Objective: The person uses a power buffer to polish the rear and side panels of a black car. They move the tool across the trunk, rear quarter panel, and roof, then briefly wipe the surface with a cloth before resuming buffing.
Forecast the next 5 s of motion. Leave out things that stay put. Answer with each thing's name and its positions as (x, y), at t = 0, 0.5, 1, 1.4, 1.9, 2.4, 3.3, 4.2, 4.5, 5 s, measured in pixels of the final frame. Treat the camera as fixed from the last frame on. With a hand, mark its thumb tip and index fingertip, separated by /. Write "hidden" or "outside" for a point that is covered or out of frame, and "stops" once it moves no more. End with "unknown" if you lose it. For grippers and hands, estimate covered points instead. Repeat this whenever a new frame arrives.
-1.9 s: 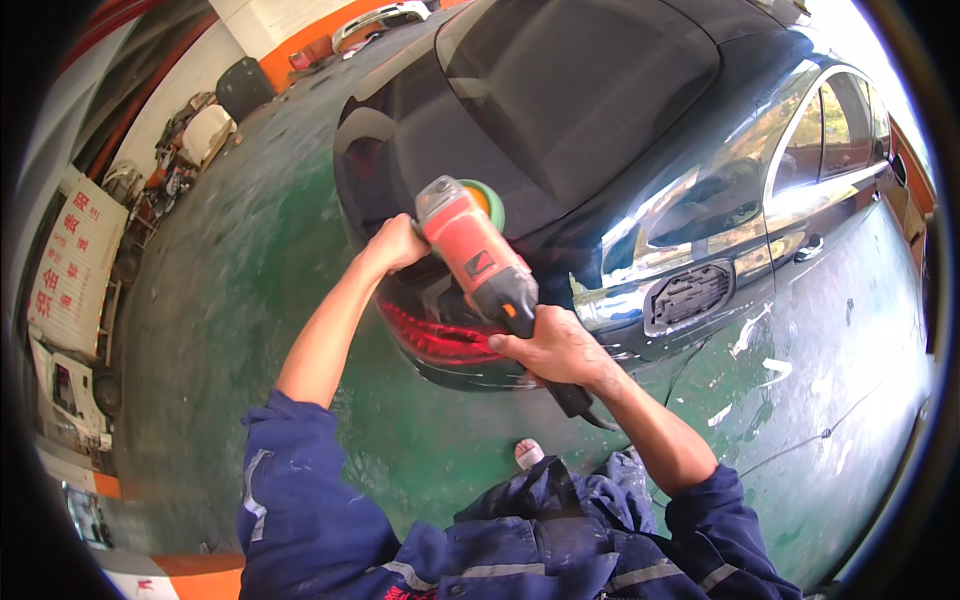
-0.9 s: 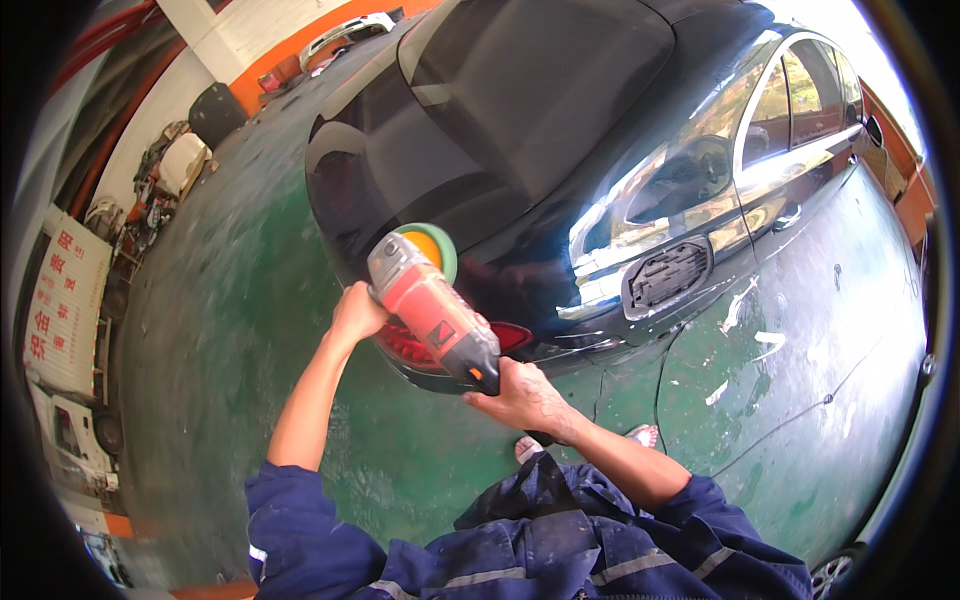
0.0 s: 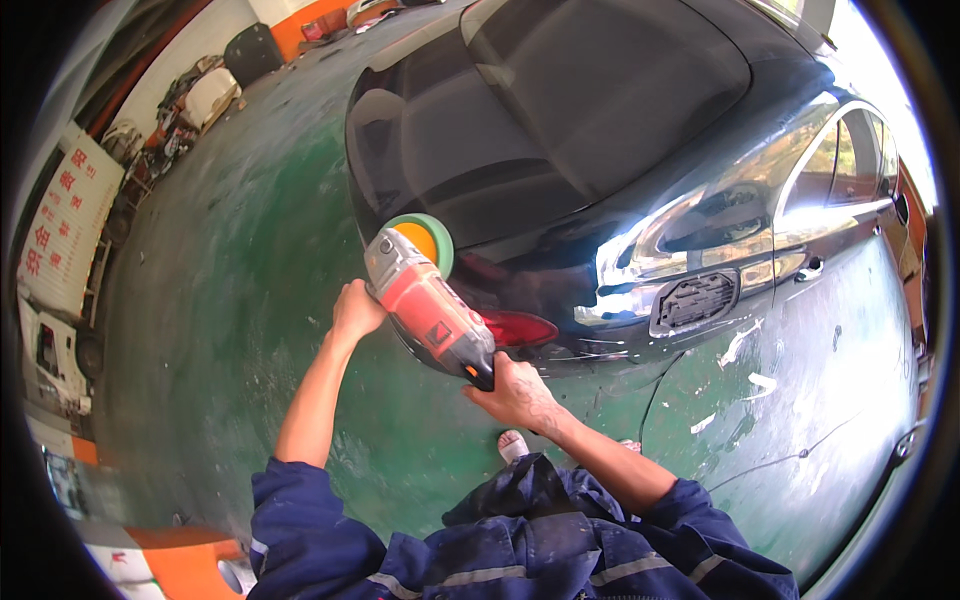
red power buffer with green pad: (429, 306) (524, 285) (374, 201) (453, 180) (569, 191) (401, 248) (369, 290) (523, 330) (574, 326) (396, 260)
left hand: (392, 300)/(377, 298) (461, 288)/(450, 284) (345, 215)/(337, 225) (405, 191)/(406, 195) (508, 181)/(506, 173) (363, 253)/(351, 255) (358, 290)/(355, 290) (478, 341)/(466, 339) (521, 334)/(512, 334) (364, 261)/(346, 264)
right hand: (467, 392)/(499, 377) (554, 391)/(576, 380) (407, 260)/(430, 267) (488, 258)/(515, 267) (600, 290)/(619, 308) (438, 326)/(470, 324) (390, 352)/(413, 332) (567, 423)/(582, 398) (602, 423)/(608, 404) (420, 344)/(453, 349)

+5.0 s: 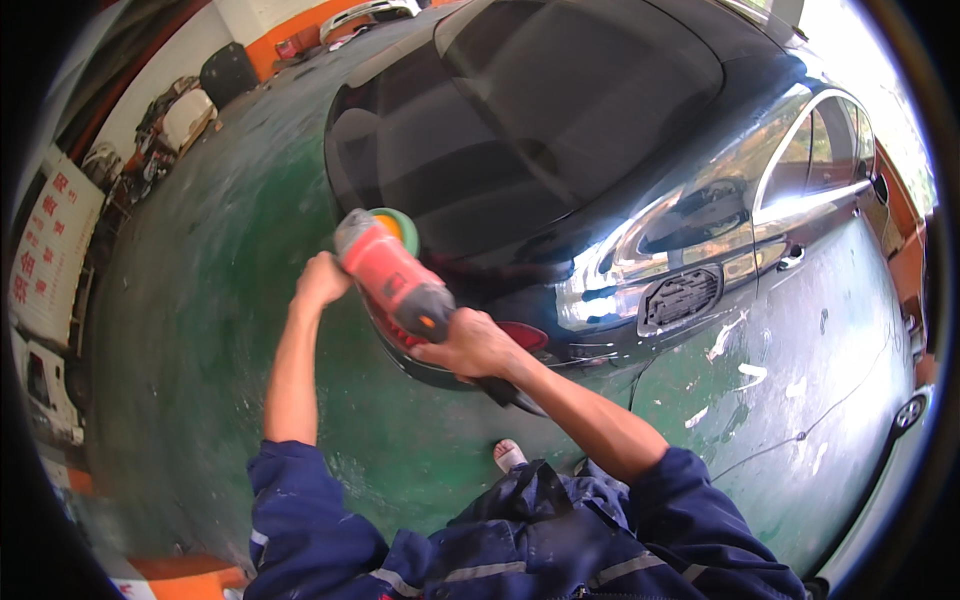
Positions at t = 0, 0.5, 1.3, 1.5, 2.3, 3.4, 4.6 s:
red power buffer with green pad: (391, 273) (443, 256) (502, 345) (525, 334) (577, 330) (647, 344) (621, 382)
left hand: (358, 275)/(340, 278) (408, 243)/(389, 241) (461, 340)/(449, 337) (486, 332)/(473, 330) (542, 331)/(532, 328) (617, 341)/(606, 339) (598, 389)/(585, 386)
right hand: (421, 356)/(453, 359) (460, 347)/(491, 359) (534, 428)/(547, 422) (556, 418)/(566, 409) (592, 412)/(598, 406) (635, 421)/(637, 415) (602, 449)/(605, 440)

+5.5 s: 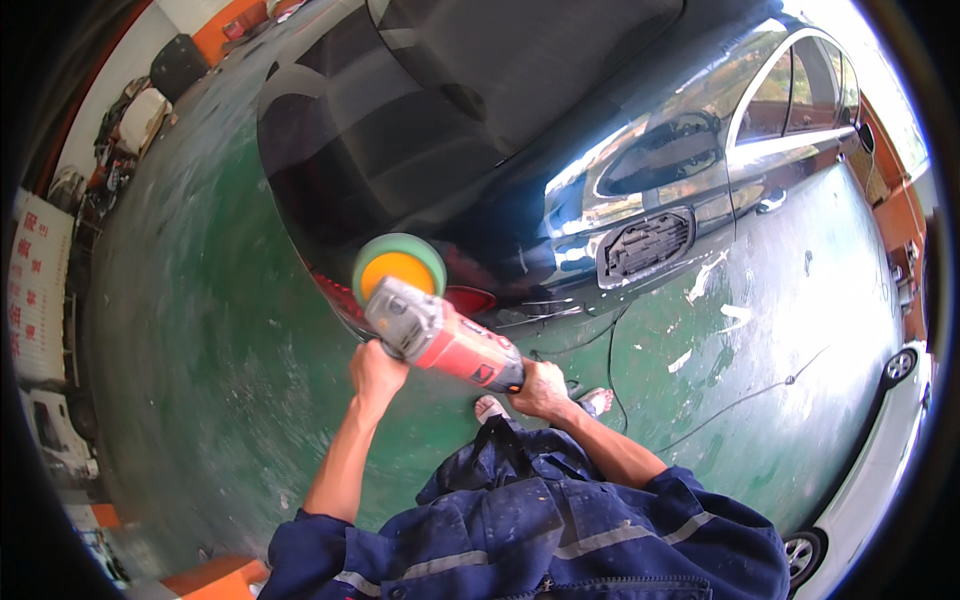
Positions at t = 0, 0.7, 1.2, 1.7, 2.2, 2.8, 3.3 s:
red power buffer with green pad: (438, 334) (598, 291) (509, 310) (625, 274) (695, 233) (589, 242) (660, 213)
left hand: (404, 351)/(398, 352) (558, 312)/(552, 311) (474, 333)/(465, 331) (604, 285)/(593, 284) (679, 233)/(672, 233) (563, 243)/(550, 245) (626, 214)/(618, 212)
right hand: (509, 393)/(516, 374) (602, 373)/(604, 371) (550, 377)/(554, 368) (640, 345)/(640, 339) (678, 314)/(679, 308) (607, 320)/(609, 314) (648, 301)/(648, 294)

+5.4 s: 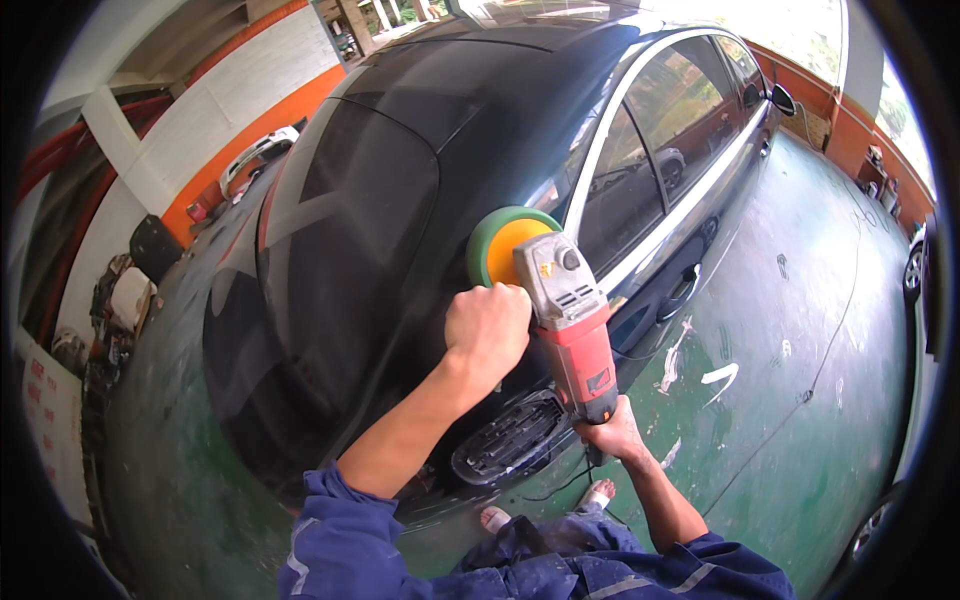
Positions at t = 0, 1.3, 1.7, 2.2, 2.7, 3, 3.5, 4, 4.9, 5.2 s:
red power buffer with green pad: (569, 316) (512, 379) (512, 344) (604, 229) (516, 336) (558, 258) (474, 232) (547, 94) (660, 29) (670, 42)
left hand: (507, 314)/(501, 315) (455, 389)/(451, 388) (452, 360)/(443, 354) (542, 211)/(539, 213) (469, 359)/(460, 359) (500, 267)/(483, 261) (399, 221)/(388, 220) (456, 104)/(437, 107) (589, 19)/(576, 18) (598, 25)/(582, 20)
right hand: (576, 425)/(578, 418) (524, 464)/(525, 455) (549, 444)/(552, 437) (626, 334)/(629, 332) (567, 421)/(568, 413) (607, 363)/(611, 359) (547, 364)/(555, 351) (634, 155)/(639, 181) (717, 60)/(714, 83) (724, 84)/(715, 103)

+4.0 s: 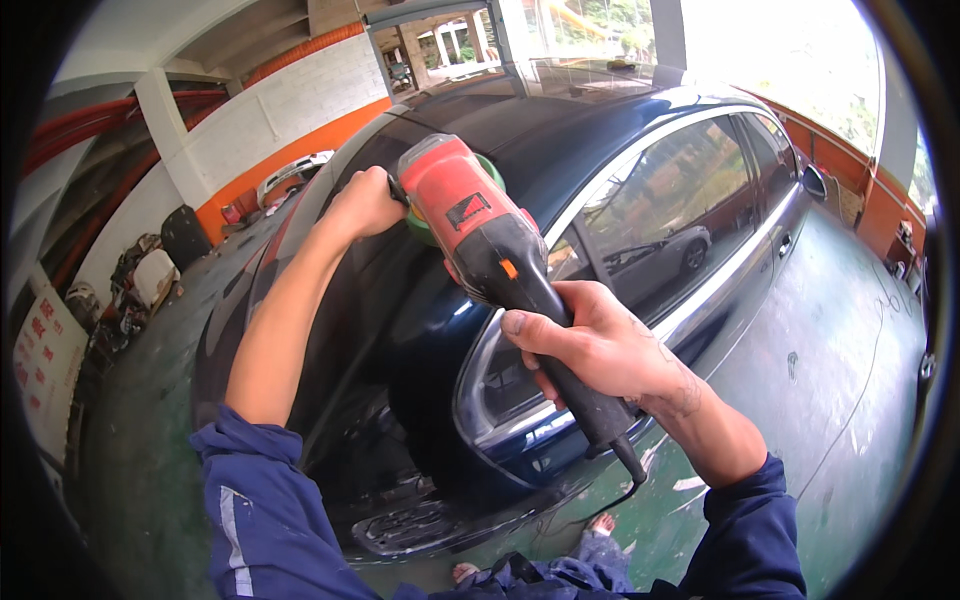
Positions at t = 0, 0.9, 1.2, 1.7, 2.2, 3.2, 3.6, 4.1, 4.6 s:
red power buffer with green pad: (473, 217) (646, 120) (658, 136) (548, 223) (490, 304) (703, 111) (702, 124) (620, 183) (532, 282)
left hand: (402, 209)/(389, 207) (571, 104)/(561, 101) (581, 112)/(567, 104) (459, 200)/(445, 193) (409, 293)/(398, 286) (638, 79)/(628, 76) (635, 87)/(630, 80) (535, 144)/(523, 130) (451, 253)/(440, 244)
right hand: (507, 329)/(526, 347) (702, 168)/(698, 196) (708, 199)/(696, 221) (599, 343)/(595, 344) (541, 434)/(545, 422) (738, 135)/(735, 166) (736, 156)/(728, 185) (649, 261)/(644, 288) (556, 404)/(558, 408)

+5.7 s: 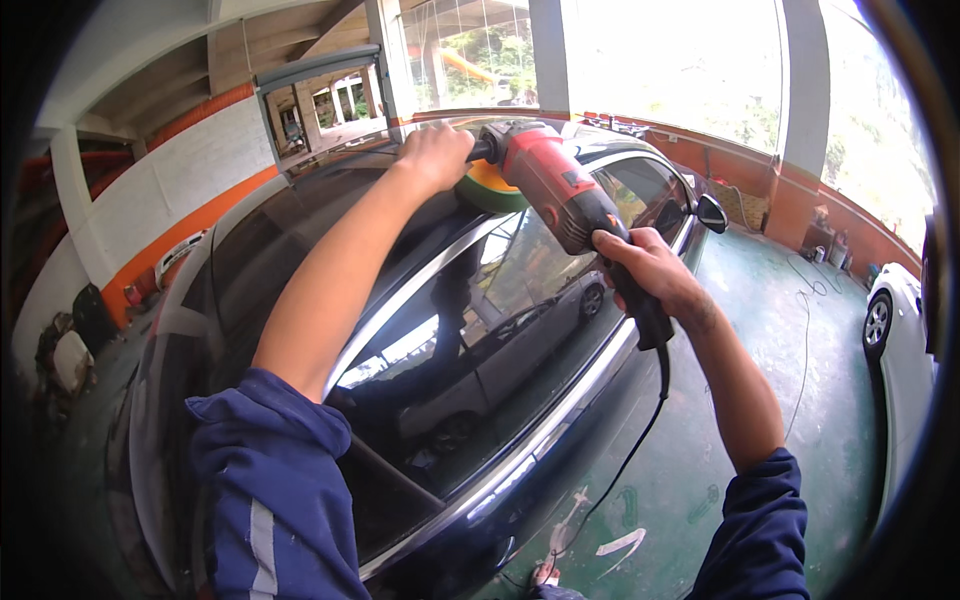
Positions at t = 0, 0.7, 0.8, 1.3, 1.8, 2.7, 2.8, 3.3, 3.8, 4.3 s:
red power buffer with green pad: (555, 187) (481, 234) (507, 207) (556, 219) (485, 268) (449, 312) (424, 335) (557, 220) (426, 262) (505, 174)
left hand: (459, 165)/(453, 156) (362, 229)/(349, 216) (398, 195)/(388, 181) (456, 184)/(449, 169) (370, 247)/(361, 228) (339, 277)/(327, 262) (306, 319)/(292, 303) (463, 179)/(457, 166) (299, 268)/(283, 253) (401, 169)/(393, 159)
right hand: (595, 235)/(607, 268) (539, 312)/(563, 347) (563, 274)/(584, 311) (590, 291)/(600, 322) (531, 379)/(550, 381) (488, 438)/(512, 425) (475, 470)/(499, 447) (590, 295)/(598, 324) (494, 369)/(530, 386) (563, 213)/(587, 246)

